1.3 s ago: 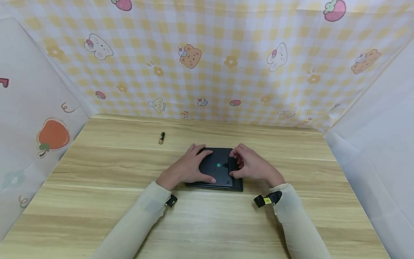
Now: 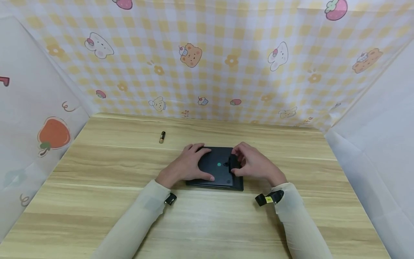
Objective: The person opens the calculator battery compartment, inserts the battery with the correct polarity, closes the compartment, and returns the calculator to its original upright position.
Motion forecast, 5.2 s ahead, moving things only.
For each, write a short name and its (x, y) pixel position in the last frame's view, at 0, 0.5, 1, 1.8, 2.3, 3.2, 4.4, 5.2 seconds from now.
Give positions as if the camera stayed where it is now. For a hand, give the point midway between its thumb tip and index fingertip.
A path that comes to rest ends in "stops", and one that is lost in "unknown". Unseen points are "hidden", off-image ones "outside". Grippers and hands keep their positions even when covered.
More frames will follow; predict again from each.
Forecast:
small black battery cover: (233, 162) (236, 160) (239, 159) (251, 155) (257, 154) (270, 153) (280, 158) (279, 159)
right hand: (230, 163) (233, 162) (236, 160) (248, 158) (255, 157) (269, 156) (278, 160) (277, 160)

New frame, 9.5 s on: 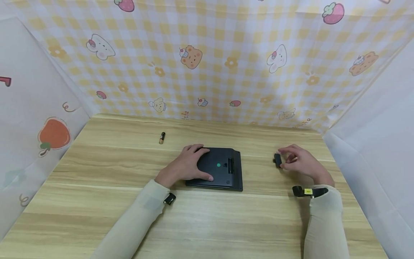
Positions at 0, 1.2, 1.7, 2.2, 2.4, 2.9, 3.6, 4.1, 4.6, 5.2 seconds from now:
right hand: (279, 159) (279, 152) (277, 151) (269, 148) (261, 146) (237, 144) (211, 137) (188, 133) (163, 131) (160, 140)

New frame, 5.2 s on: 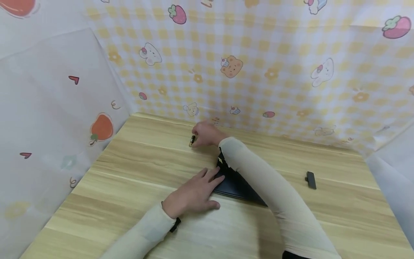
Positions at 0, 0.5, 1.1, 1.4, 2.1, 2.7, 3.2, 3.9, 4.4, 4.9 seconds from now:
black and gold battery: (193, 140) (193, 140) (193, 140) (194, 140) (204, 143) (216, 150) (231, 154) (250, 163) (263, 168) (270, 170)
right hand: (192, 143) (191, 144) (191, 144) (192, 144) (201, 144) (213, 151) (228, 156) (248, 165) (261, 169) (268, 171)

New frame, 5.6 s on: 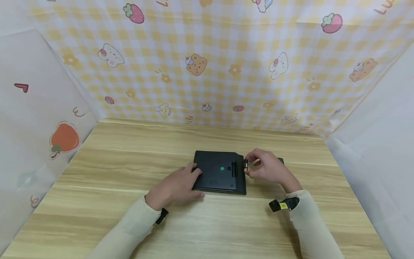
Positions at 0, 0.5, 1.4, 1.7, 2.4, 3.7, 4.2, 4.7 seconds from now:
black and gold battery: (246, 166) (249, 168) (246, 167) (246, 166) (242, 162) (238, 165) stops
right hand: (245, 167) (249, 170) (246, 169) (245, 167) (242, 162) (236, 162) (232, 159) (232, 160)

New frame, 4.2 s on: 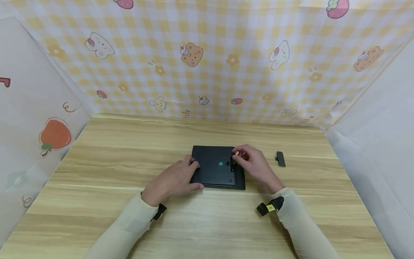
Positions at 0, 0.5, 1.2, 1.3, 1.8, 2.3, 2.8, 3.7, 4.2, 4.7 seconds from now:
right hand: (231, 155) (230, 155) (230, 157) (230, 158) (230, 158) (232, 163) (230, 169) stops

